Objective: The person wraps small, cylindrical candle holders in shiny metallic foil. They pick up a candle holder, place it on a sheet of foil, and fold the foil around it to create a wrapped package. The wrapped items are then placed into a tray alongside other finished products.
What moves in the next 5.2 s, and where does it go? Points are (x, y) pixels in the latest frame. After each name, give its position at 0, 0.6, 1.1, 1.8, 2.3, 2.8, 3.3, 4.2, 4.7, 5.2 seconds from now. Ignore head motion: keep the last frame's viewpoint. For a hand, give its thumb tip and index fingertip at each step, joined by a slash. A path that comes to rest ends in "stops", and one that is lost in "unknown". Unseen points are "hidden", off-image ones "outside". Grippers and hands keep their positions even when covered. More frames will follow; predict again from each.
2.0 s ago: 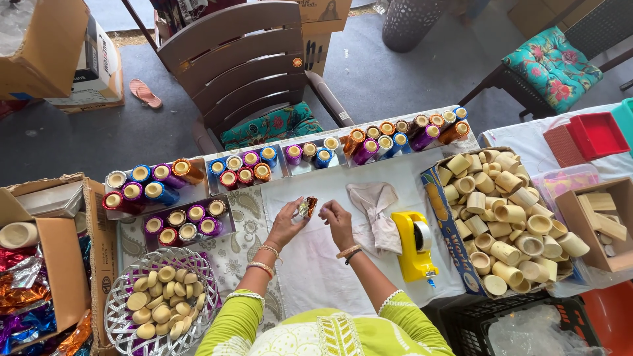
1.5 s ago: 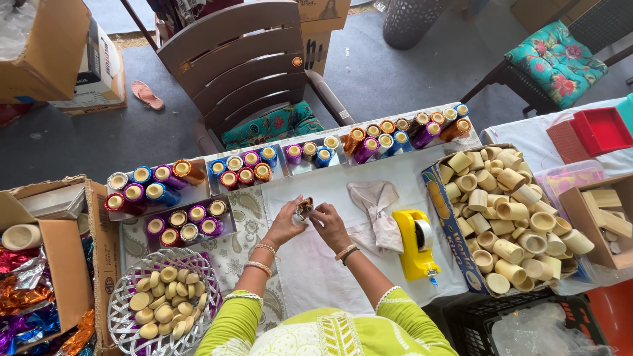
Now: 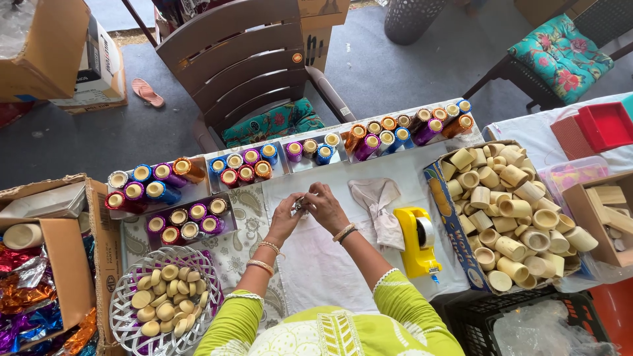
left hand: (304, 210)/(303, 194) (300, 206)/(303, 199) (298, 208)/(299, 203) (304, 212)/(305, 204) (304, 216)/(304, 207) (305, 216)/(304, 203) (292, 203)/(293, 195) (296, 207)/(294, 197) (300, 218)/(308, 207) (301, 216)/(303, 209)
right hand: (305, 206)/(306, 201) (309, 210)/(309, 197) (323, 207)/(318, 198) (316, 219)/(310, 205) (319, 220)/(310, 210) (320, 219)/(309, 202) (321, 220)/(310, 202) (319, 216)/(305, 203) stops

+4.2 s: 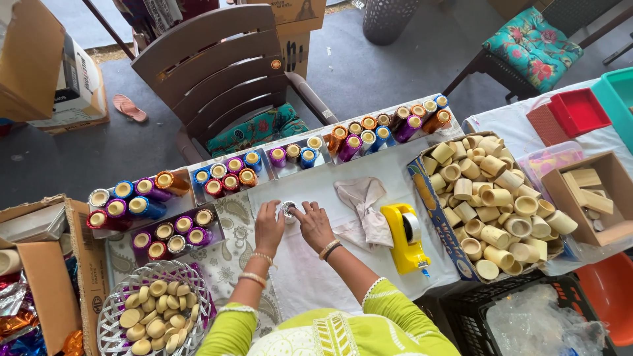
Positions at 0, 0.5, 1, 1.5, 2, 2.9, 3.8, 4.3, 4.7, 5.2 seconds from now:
left hand: (282, 212)/(279, 203) (287, 223)/(293, 211) (287, 221)/(289, 214) (282, 225)/(292, 217) (282, 225)/(291, 216) (281, 227)/(292, 215) (283, 227)/(292, 217) (286, 225)/(290, 218) (282, 225)/(285, 212) (277, 229)/(286, 215)
right hand: (306, 220)/(291, 208) (304, 223)/(291, 213) (302, 219)/(288, 209) (301, 221)/(289, 211) (294, 220)/(290, 210) (290, 212)/(287, 208) (290, 214)/(287, 208) (294, 208)/(289, 199) (304, 212)/(299, 206) (294, 221)/(291, 214)

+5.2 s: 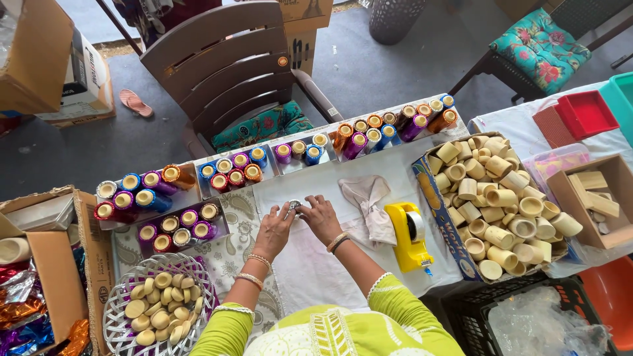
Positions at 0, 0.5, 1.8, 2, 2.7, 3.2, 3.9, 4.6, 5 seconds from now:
left hand: (283, 224)/(293, 210) (282, 224)/(293, 209) (291, 207)/(291, 202) (290, 206)/(290, 203) (290, 216)/(292, 208) (284, 218)/(293, 213) (285, 218)/(285, 208) stops
right hand: (300, 216)/(298, 209) (300, 217)/(297, 211) (297, 205)/(296, 200) (297, 205)/(295, 200) (296, 204)/(296, 200) (295, 205)/(296, 201) (303, 200)/(302, 196) (294, 215)/(294, 210) (294, 217)/(294, 213)

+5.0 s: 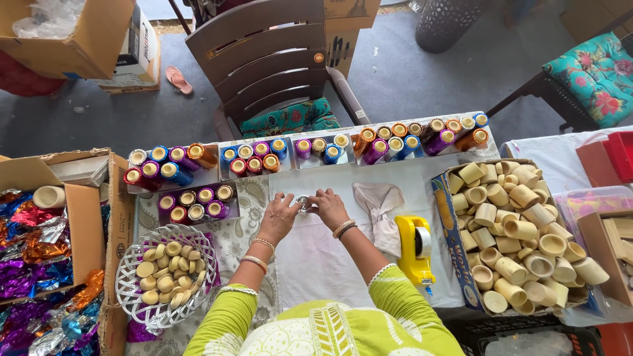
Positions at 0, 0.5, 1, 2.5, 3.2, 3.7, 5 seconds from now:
pale pink cloth: (380, 214) (380, 214) (380, 214) (380, 214) (380, 214) (362, 214) (341, 237)
left hand: (293, 211)/(300, 204) (291, 212)/(300, 204) (292, 219)/(299, 203) (282, 233)/(284, 220) (147, 274)/(134, 267) (169, 277)/(163, 265) (182, 276)/(178, 272)
right hand: (307, 210)/(308, 206) (305, 210)/(305, 204) (305, 201)/(307, 198) (307, 207)/(312, 204) (350, 238)/(354, 219) (354, 230)/(356, 226) (353, 243)/(353, 245)

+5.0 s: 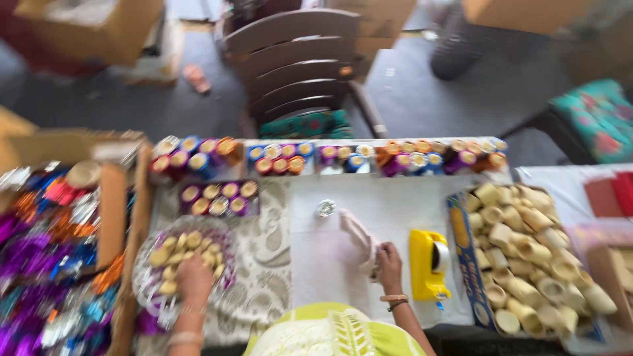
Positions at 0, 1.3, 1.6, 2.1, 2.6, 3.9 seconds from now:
small round wooden lid: hidden (325, 217) (338, 201) (340, 202) (340, 203) (335, 204)
pale pink cloth: (362, 242) (395, 244) (392, 246) (385, 248) stops
left hand: (205, 264)/(200, 259) (330, 228)/(329, 213) (341, 210)/(336, 193) (337, 206)/(339, 195) (337, 206)/(340, 198) (338, 214)/(335, 194)
right hand: (379, 249)/(379, 251) (406, 248)/(409, 239) (393, 256)/(401, 242) (385, 258)/(390, 248) stops

